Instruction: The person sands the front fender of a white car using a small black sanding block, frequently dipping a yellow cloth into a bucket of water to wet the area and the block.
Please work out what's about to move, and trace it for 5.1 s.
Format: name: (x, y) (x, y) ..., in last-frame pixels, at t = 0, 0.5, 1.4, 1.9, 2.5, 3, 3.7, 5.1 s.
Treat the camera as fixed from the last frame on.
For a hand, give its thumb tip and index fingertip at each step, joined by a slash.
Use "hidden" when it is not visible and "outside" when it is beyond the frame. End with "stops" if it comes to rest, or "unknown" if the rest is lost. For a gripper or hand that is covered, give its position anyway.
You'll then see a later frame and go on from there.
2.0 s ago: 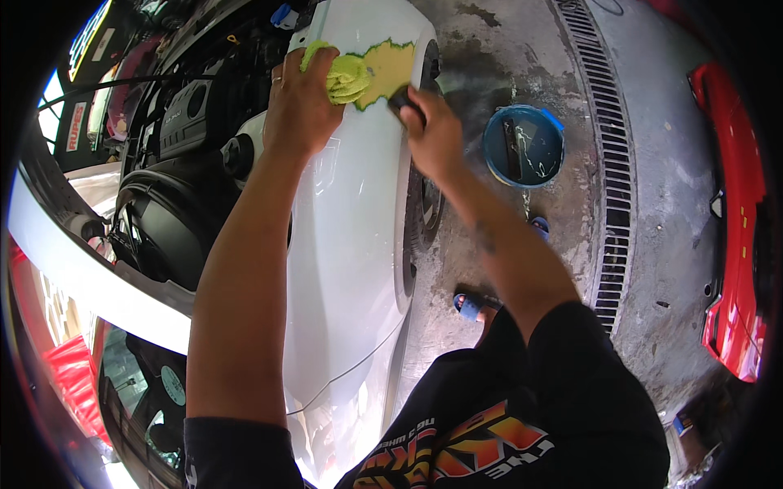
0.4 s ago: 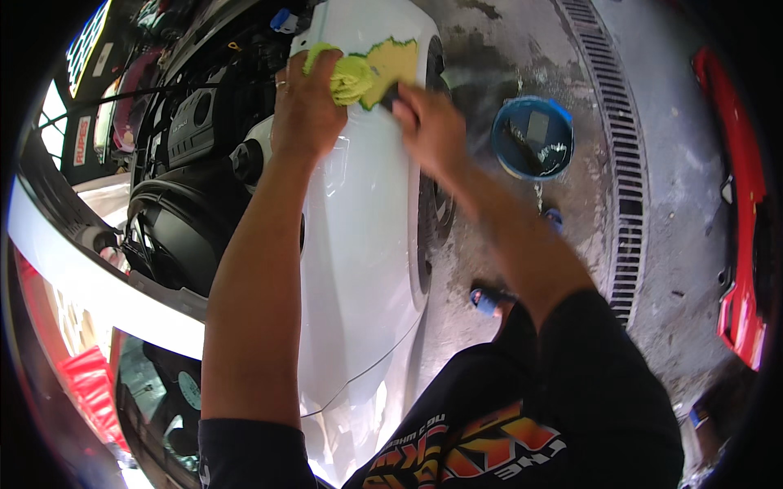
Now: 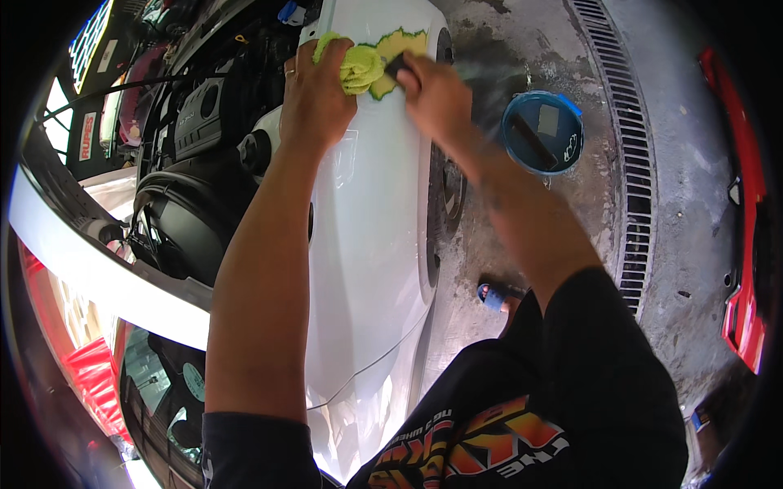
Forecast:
small black sanding block: (399, 68) (405, 80) (367, 155) (401, 76) (371, 150) (402, 76) (405, 69) (418, 120)
right hand: (399, 95)/(400, 74) (398, 93)/(407, 74) (375, 154)/(374, 130) (398, 97)/(403, 80) (378, 145)/(380, 122) (393, 93)/(401, 79) (400, 82)/(407, 70) (413, 134)/(427, 113)

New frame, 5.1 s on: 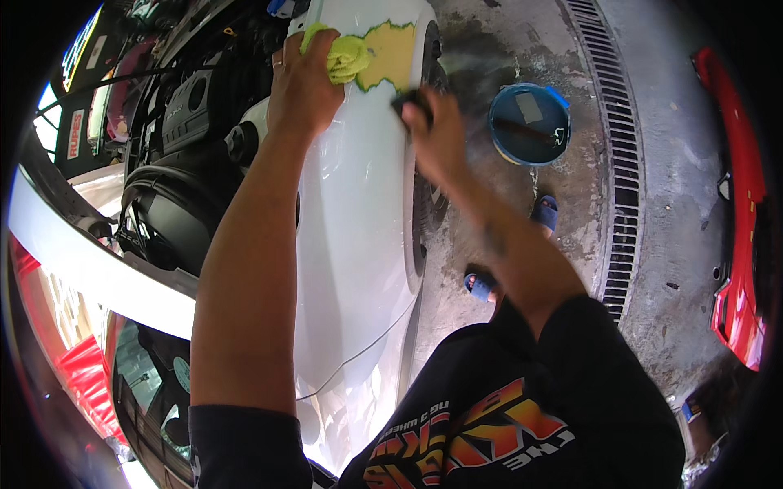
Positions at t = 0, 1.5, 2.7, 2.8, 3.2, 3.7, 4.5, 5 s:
yellow cloth: (345, 56) (348, 51) (331, 49) (351, 36) (353, 37) (344, 45) (343, 49) (351, 41)
small black sanding block: (410, 105) (400, 68) (355, 125) (401, 41) (419, 43) (383, 87) (370, 139) (386, 75)
left hand: (332, 76)/(337, 33) (339, 68)/(345, 26) (317, 74)/(322, 28) (327, 68)/(333, 21) (328, 69)/(333, 22) (329, 67)/(329, 23) (328, 71)/(330, 29) (332, 63)/(336, 21)
right hand: (404, 119)/(419, 98) (404, 78)/(411, 55) (367, 127)/(365, 96) (388, 63)/(395, 45) (400, 60)/(411, 47) (378, 100)/(388, 78) (376, 125)/(382, 102) (386, 84)/(397, 68)

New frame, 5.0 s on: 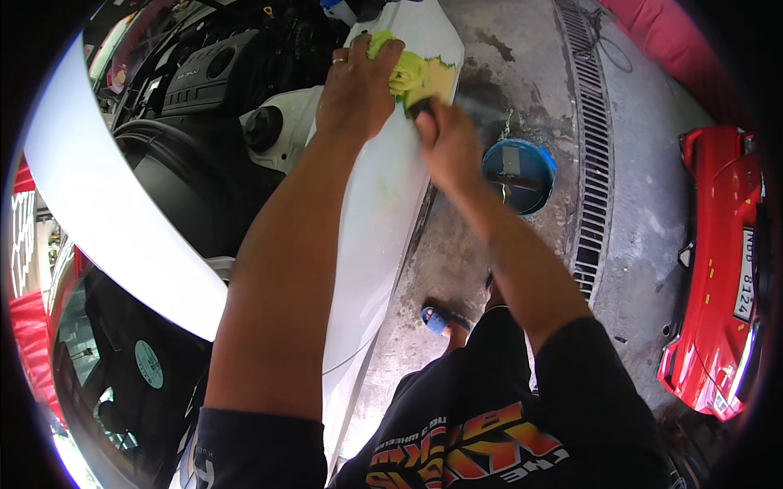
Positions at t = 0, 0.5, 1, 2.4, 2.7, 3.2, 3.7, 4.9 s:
yellow cloth: (404, 70) (404, 69) (387, 74) (384, 236) (436, 240) (425, 397) (435, 435) (488, 404)
small black sanding block: (421, 110) (443, 93) (422, 143) (512, 183) (520, 193) (457, 368) (428, 416) (490, 383)
left hand: (379, 83)/(399, 46) (376, 85)/(399, 46) (366, 90)/(387, 49) (397, 264)/(411, 246) (454, 242)/(441, 226) (425, 393)/(418, 358) (421, 437)/(431, 416) (458, 401)/(476, 379)
right hand: (420, 118)/(431, 106) (430, 105)/(441, 95) (417, 158)/(427, 148) (521, 166)/(510, 165) (527, 179)/(510, 164) (452, 360)/(446, 351) (398, 419)/(389, 403) (505, 410)/(471, 404)

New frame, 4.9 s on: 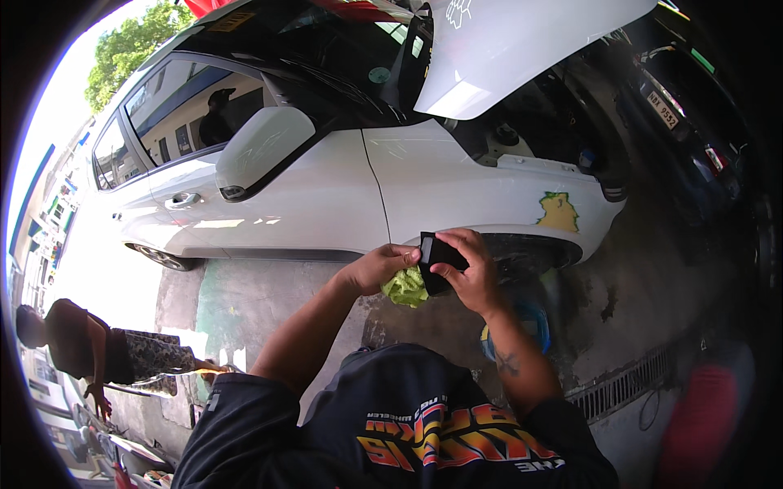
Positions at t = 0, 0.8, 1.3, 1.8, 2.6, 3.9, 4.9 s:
yellow cloth: (405, 286) (407, 298) (404, 258) (492, 219) (530, 183) (541, 185) (545, 185)
small black sanding block: (440, 260) (447, 276) (437, 260) (475, 318) (559, 223) (503, 220) (534, 212)
left hand: (415, 252)/(425, 268) (441, 282)/(436, 274) (435, 254)/(439, 260) (508, 224)/(515, 217) (524, 184)/(538, 182) (534, 187)/(551, 183) (537, 186)/(555, 182)
right hand: (429, 272)/(438, 237) (438, 287)/(445, 258) (424, 271)/(442, 245) (482, 306)/(484, 310) (555, 219)/(564, 226) (496, 223)/(509, 225) (527, 220)/(538, 220)

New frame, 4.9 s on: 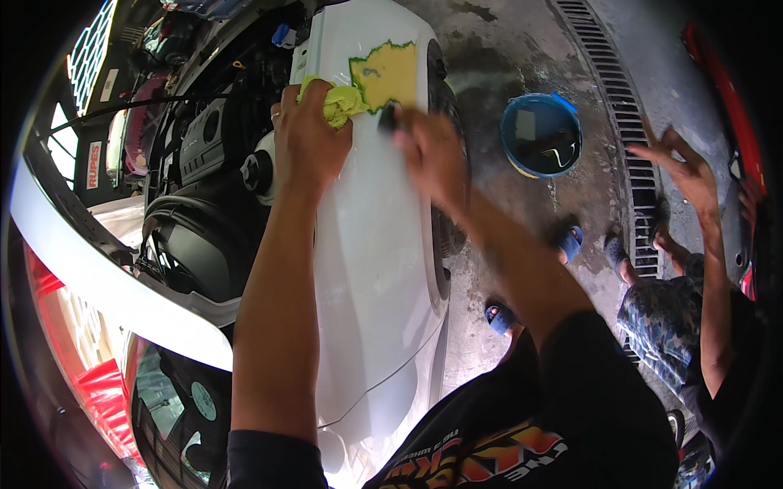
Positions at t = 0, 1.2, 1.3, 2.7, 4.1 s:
small black sanding block: (390, 120) (384, 134) (386, 105) (397, 160) (394, 117)
right hand: (405, 133)/(405, 114) (394, 151)/(392, 126) (397, 131)/(396, 107) (400, 151)/(403, 130) (407, 139)/(405, 115)

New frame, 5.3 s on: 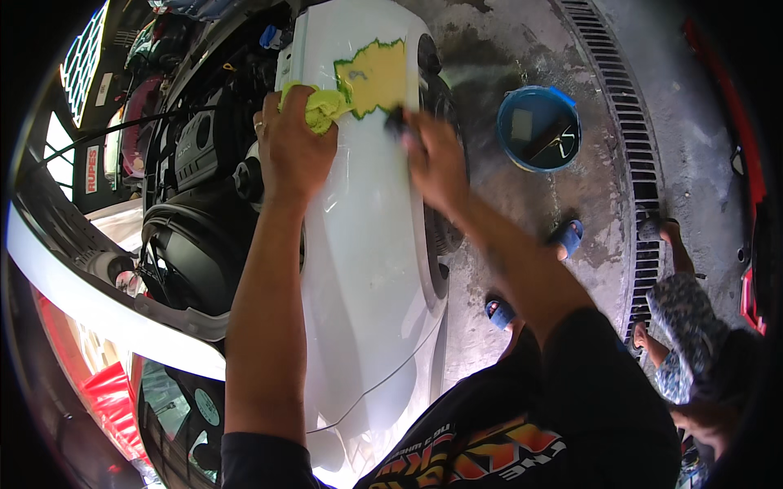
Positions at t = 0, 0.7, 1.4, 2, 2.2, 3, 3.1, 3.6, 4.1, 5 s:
yellow cloth: (322, 108) (319, 103) (321, 105) (326, 100) (326, 106) (301, 97) (306, 92) (312, 68) (306, 82) (294, 134)
small black sanding block: (398, 123) (405, 149) (396, 178) (380, 66) (372, 178) (348, 185) (346, 107) (353, 60) (341, 76) (368, 111)
left hand: (324, 124)/(311, 89) (321, 120)/(307, 88) (322, 122)/(309, 90) (327, 120)/(314, 87) (324, 122)/(312, 90) (317, 100)/(290, 90) (322, 95)/(293, 82) (326, 81)/(289, 72) (320, 100)/(297, 69) (311, 143)/(273, 128)
right hand: (407, 143)/(406, 116) (412, 158)/(411, 135) (400, 178)/(401, 151) (388, 83)/(386, 64) (383, 183)/(372, 155) (362, 191)/(345, 162) (360, 134)/(348, 108) (357, 79)/(358, 54) (347, 86)/(332, 60) (350, 98)/(368, 91)

